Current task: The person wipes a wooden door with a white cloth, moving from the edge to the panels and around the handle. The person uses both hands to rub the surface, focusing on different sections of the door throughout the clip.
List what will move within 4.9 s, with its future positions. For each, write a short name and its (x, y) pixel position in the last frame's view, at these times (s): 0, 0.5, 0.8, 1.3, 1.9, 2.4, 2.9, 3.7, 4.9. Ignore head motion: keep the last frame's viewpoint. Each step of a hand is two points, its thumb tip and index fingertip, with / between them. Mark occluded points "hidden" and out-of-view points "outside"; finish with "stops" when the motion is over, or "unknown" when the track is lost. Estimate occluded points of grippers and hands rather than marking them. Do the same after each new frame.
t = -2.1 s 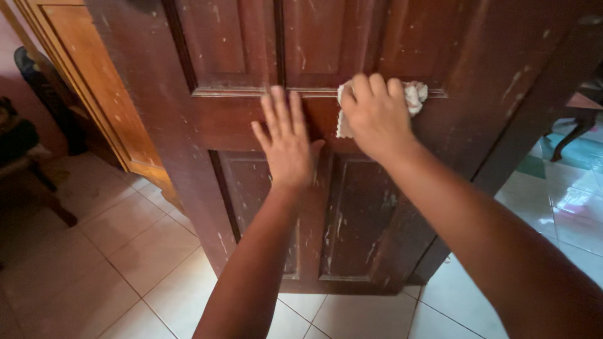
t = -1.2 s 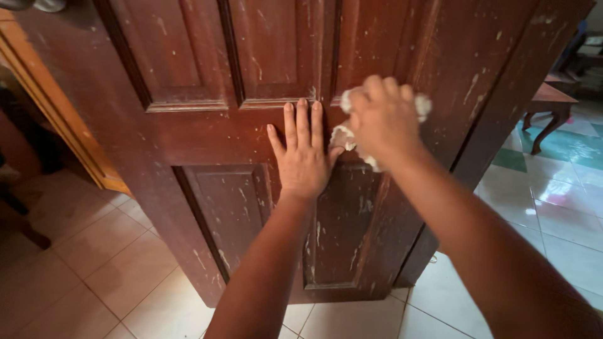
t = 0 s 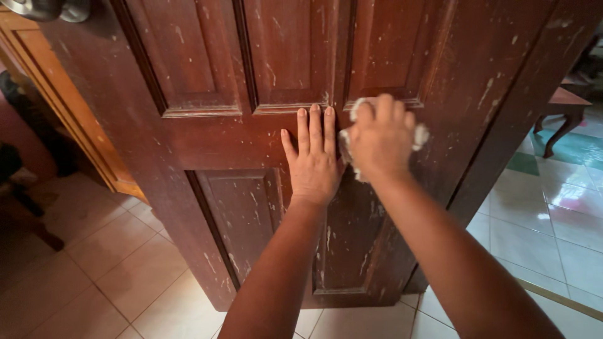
white cloth: (381, 132) (423, 134) (382, 138) (426, 137) (383, 138) (389, 133) (310, 123) (182, 101) (149, 130)
left hand: (340, 150)/(326, 109) (347, 156)/(323, 107) (335, 151)/(323, 107) (348, 158)/(323, 108) (341, 154)/(322, 107) (312, 163)/(316, 115) (269, 163)/(229, 127) (203, 149)/(135, 123) (166, 141)/(139, 121)
right hand: (358, 120)/(365, 111) (397, 114)/(396, 98) (361, 119)/(358, 108) (403, 118)/(406, 105) (367, 120)/(366, 109) (352, 140)/(361, 112) (276, 148)/(256, 122) (140, 114)/(133, 97) (158, 123)/(146, 112)

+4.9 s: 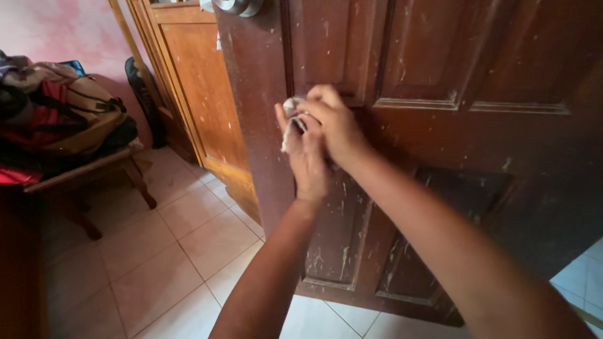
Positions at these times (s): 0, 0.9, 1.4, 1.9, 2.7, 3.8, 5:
white cloth: (295, 121) (326, 85) (273, 80) (274, 88) (243, 113) (288, 175) (356, 195)
left hand: (310, 132)/(284, 111) (350, 119)/(352, 80) (293, 103)/(301, 77) (316, 103)/(303, 74) (270, 119)/(254, 97) (319, 180)/(302, 162) (374, 198)/(375, 185)
right hand: (304, 115)/(297, 104) (361, 100)/(370, 74) (359, 106)/(362, 67) (356, 110)/(360, 71) (360, 109)/(364, 71) (353, 109)/(358, 73) (361, 117)/(362, 82)

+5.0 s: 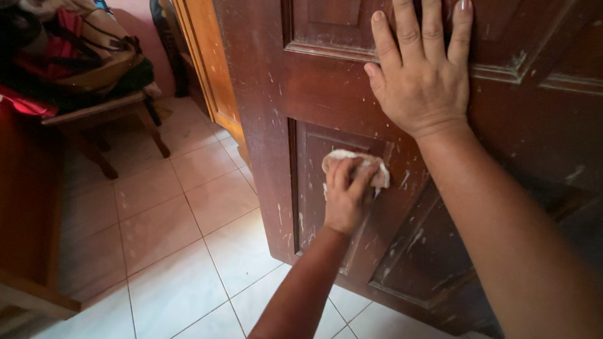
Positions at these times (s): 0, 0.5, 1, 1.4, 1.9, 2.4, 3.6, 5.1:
white cloth: (356, 169) (352, 169) (329, 145) (307, 138) (312, 175) (329, 188) (302, 200) (302, 239)
left hand: (377, 177)/(380, 161) (372, 182)/(374, 166) (359, 160)/(359, 141) (325, 150)/(321, 132) (331, 188)/(325, 165) (345, 202)/(350, 186) (321, 210)/(310, 188) (313, 244)/(297, 232)
right hand: (374, 73)/(382, 23) (380, 76)/(383, 34) (373, 154)/(360, 127) (368, 155)/(358, 125) (366, 156)/(357, 125) (364, 155)/(356, 124) (363, 158)/(359, 125) (366, 150)/(372, 117)

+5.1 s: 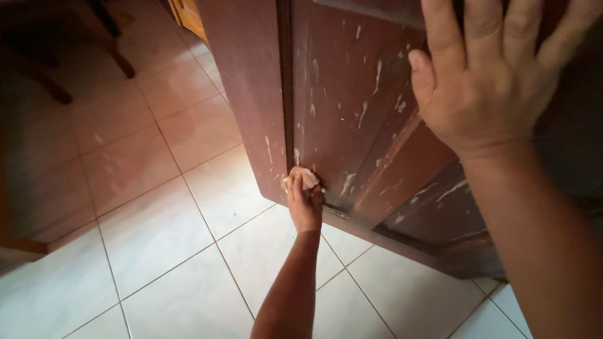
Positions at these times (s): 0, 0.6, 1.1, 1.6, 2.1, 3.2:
white cloth: (303, 181) (316, 205) (345, 225) (385, 251) (393, 231) (395, 244)
left hand: (317, 187)/(298, 173) (319, 202)/(296, 189) (349, 223)/(337, 211) (380, 231)/(385, 231) (366, 218)/(363, 207) (369, 244)/(364, 234)
right hand: (422, 52)/outside (405, 108)/(408, 52) (379, 210)/(374, 179) (387, 244)/(394, 224) (394, 225)/(404, 219) (379, 255)/(382, 238)

